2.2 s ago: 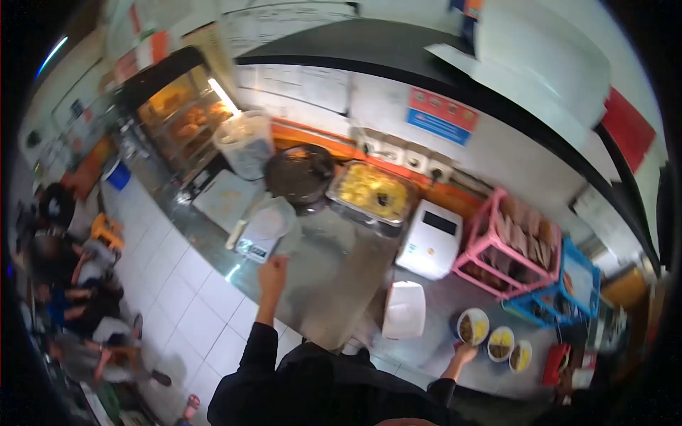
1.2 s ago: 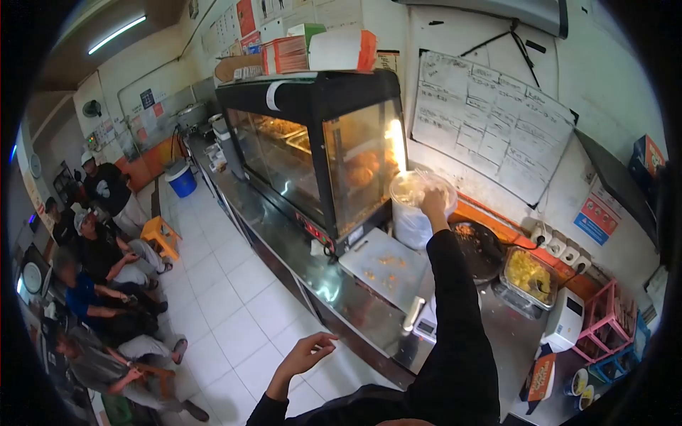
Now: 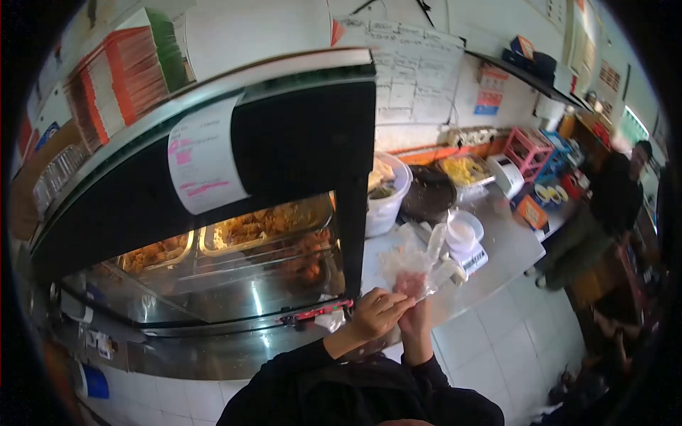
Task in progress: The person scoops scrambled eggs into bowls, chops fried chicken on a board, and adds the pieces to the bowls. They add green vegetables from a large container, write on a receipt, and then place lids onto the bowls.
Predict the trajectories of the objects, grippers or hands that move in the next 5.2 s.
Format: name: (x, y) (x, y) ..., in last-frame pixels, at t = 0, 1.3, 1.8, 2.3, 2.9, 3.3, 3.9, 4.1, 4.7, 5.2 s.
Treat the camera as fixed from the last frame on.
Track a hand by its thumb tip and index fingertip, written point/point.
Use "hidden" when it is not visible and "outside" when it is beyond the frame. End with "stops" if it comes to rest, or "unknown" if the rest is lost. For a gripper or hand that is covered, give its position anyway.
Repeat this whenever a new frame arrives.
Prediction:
fried chicken fillet: hidden hidden hidden (125, 244) (95, 268) (126, 366) (449, 305) (417, 272) (409, 257) (409, 257)
white-handled knife: (441, 255) (441, 255) (441, 255) (441, 255) (441, 255) (441, 255) (441, 255) (441, 255) (434, 244) (426, 276)
sliding glass door of food warmer: (112, 293) (135, 292) (177, 280) (160, 279) (179, 291) (160, 298) (145, 266) (141, 280) hidden hidden
left hand: (405, 308)/(412, 299) (115, 305)/(97, 297) (187, 335)/(173, 326) (157, 312)/(167, 313) (175, 339)/(169, 330) (181, 327)/(163, 322) (134, 313)/(119, 303) (135, 314)/(119, 307) (406, 282)/(408, 274) (432, 224)/(431, 220)
right hand: (423, 278)/(411, 267) (134, 354)/(137, 351) (86, 281)/(84, 264) (119, 218)/(122, 204) (95, 259)/(100, 252) (127, 362)/(134, 343) (449, 301)/(451, 287) (413, 273)/(407, 262) (449, 267)/(452, 259) (436, 279)/(435, 287)

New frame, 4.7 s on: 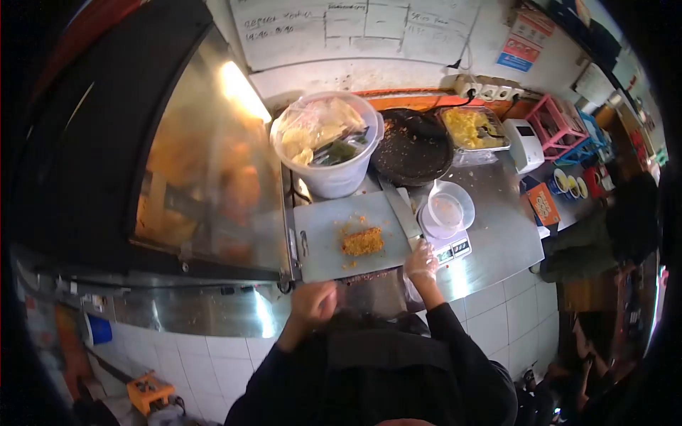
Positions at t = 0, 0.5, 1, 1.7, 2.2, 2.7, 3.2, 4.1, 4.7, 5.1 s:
fried chicken fillet: (362, 242) (362, 242) (362, 242) (362, 242) (362, 242) (362, 242) (362, 242) (362, 242) (347, 237) (351, 229)
white-handled knife: (406, 220) (380, 266) (368, 247) (381, 253) (392, 247) (375, 255) (359, 255) (325, 258) stops
left hand: (330, 291)/(330, 287) (397, 207)/(398, 200) (386, 198)/(388, 198) (384, 192)/(388, 195) (399, 186)/(404, 189) (376, 189)/(383, 194) (361, 190)/(367, 191) (322, 246)/(331, 237) (308, 284)/(317, 282) (314, 282)/(323, 279)
right hand: (417, 255)/(424, 244) (387, 277)/(389, 281) (384, 275)/(385, 280) (392, 274)/(394, 280) (410, 270)/(408, 278) (395, 277)/(394, 281) (384, 276)/(384, 283) (339, 294)/(340, 278) (329, 239)/(337, 224) (341, 228)/(346, 218)

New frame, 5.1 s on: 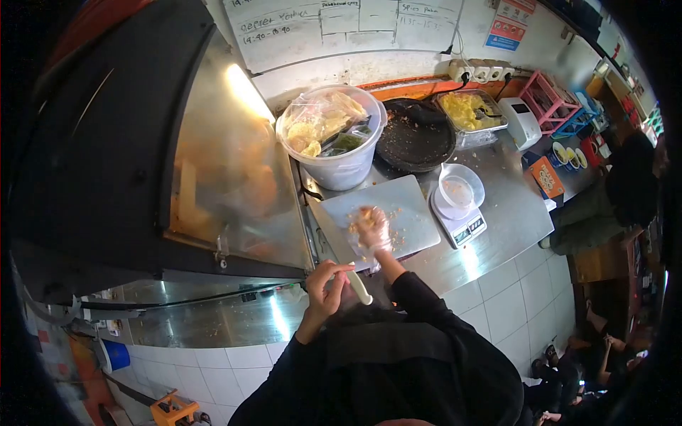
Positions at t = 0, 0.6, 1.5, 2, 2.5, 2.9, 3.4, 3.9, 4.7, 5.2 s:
fried chicken fillet: (367, 219) (505, 182) (532, 169) hidden hidden hidden hidden hidden hidden hidden
paper receipt with pink marks: hidden hidden hidden hidden (41, 302) (41, 302) (41, 302) (39, 300) (474, 106) (461, 99)
black serving spoon: (484, 114) (484, 114) (484, 114) (484, 114) hidden hidden hidden hidden (481, 114) (463, 117)
left hand: (342, 272)/(350, 268) (406, 237)/(409, 236) (514, 211)/(513, 200) (545, 201)/(542, 185) (506, 222)/(518, 204) (369, 261)/(348, 244) (225, 382)/(206, 380) unknown
right hand: (358, 219)/(361, 208) (515, 168)/(502, 163) (534, 166)/(531, 165) (552, 143)/(547, 133) (497, 212)/(500, 170) (425, 331)/(413, 302) (407, 219)/(408, 204) (338, 142)/(338, 124) (500, 121)/(496, 116) (480, 114)/(475, 106)

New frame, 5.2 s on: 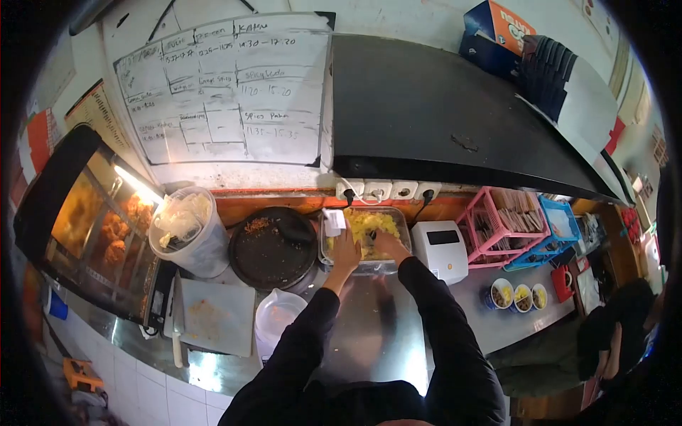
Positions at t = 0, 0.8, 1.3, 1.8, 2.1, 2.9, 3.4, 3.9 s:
black serving spoon: (374, 235) (370, 243) (374, 246) (379, 244) (380, 243) (396, 230) (474, 296) (465, 328)
left hand: (359, 242)/(343, 220) (376, 266)/(349, 224) (377, 260)/(348, 222) (372, 248)/(342, 222) (371, 247)/(340, 223) (370, 241)/(343, 220) stops
right hand: (377, 239)/(377, 228) (376, 247)/(372, 237) (382, 242)/(388, 246) (385, 243)/(392, 245) (386, 240)/(393, 243) (405, 229)/(414, 240) (486, 297)/(485, 304) (470, 339)/(473, 326)

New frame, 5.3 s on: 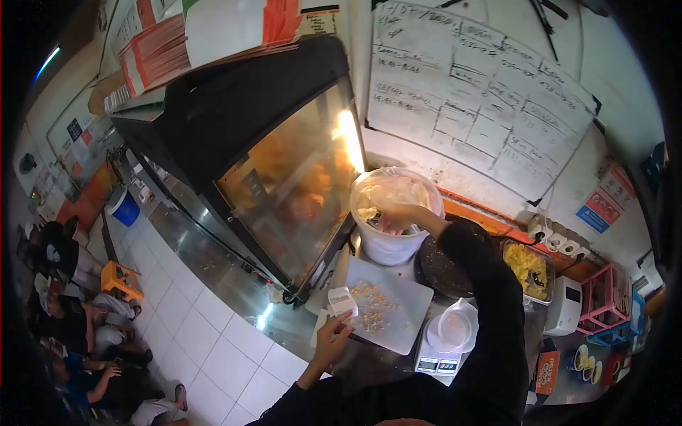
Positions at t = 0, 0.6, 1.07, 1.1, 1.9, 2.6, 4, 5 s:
white and orange takeout box: (547, 372) (547, 372) (547, 372) (547, 372) (552, 369) (555, 368) (571, 357) (570, 360)
fried chicken fillet: hidden hidden hidden hidden (545, 355) (547, 354) (567, 348) (567, 349)
paper receipt with pink marks: (342, 301) (331, 294) (420, 321) (435, 325) (546, 359) (555, 356) (554, 387) hidden
small packet of green vegetables: hidden (383, 220) (542, 345) (553, 353) (534, 385) hidden hidden hidden
left hand: (350, 328)/(351, 313) (337, 319)/(338, 304) (423, 345)/(423, 326) (438, 350)/(439, 330) (559, 373)/(550, 353) (565, 369)/(558, 350) (552, 392)/(555, 385) (603, 387)/(604, 379)
right hand: (387, 225)/(383, 226) (389, 219)/(388, 217) (541, 351)/(549, 336) (553, 359)/(560, 347) (538, 389)/(534, 391) (544, 386)/(559, 367) (568, 377)/(568, 375) (597, 379)/(590, 377)

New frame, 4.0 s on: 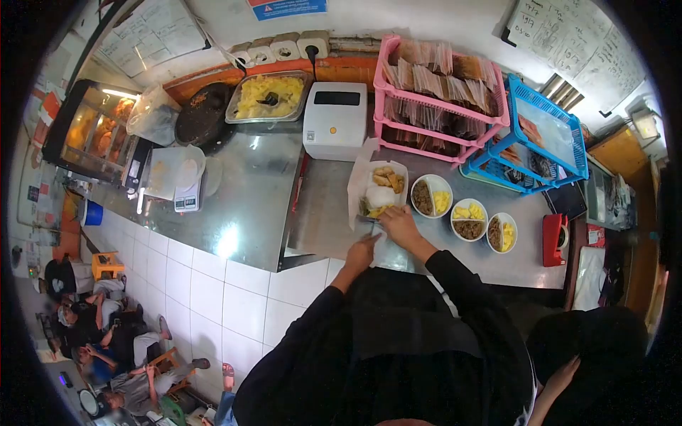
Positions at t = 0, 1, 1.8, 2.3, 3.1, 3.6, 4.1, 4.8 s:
plastic tub with green lid: hidden hidden hidden hidden (625, 250) (584, 248) (550, 247) (556, 245)
left hand: (375, 248)/(378, 236) (455, 262)/(458, 241) (623, 271)/(630, 265) (613, 244)/(615, 240) (612, 212)/(599, 203) (572, 237)/(558, 227) (534, 249)/(535, 232) (544, 238)/(546, 227)
right hand: (383, 223)/(382, 220) (445, 239)/(428, 231) unknown

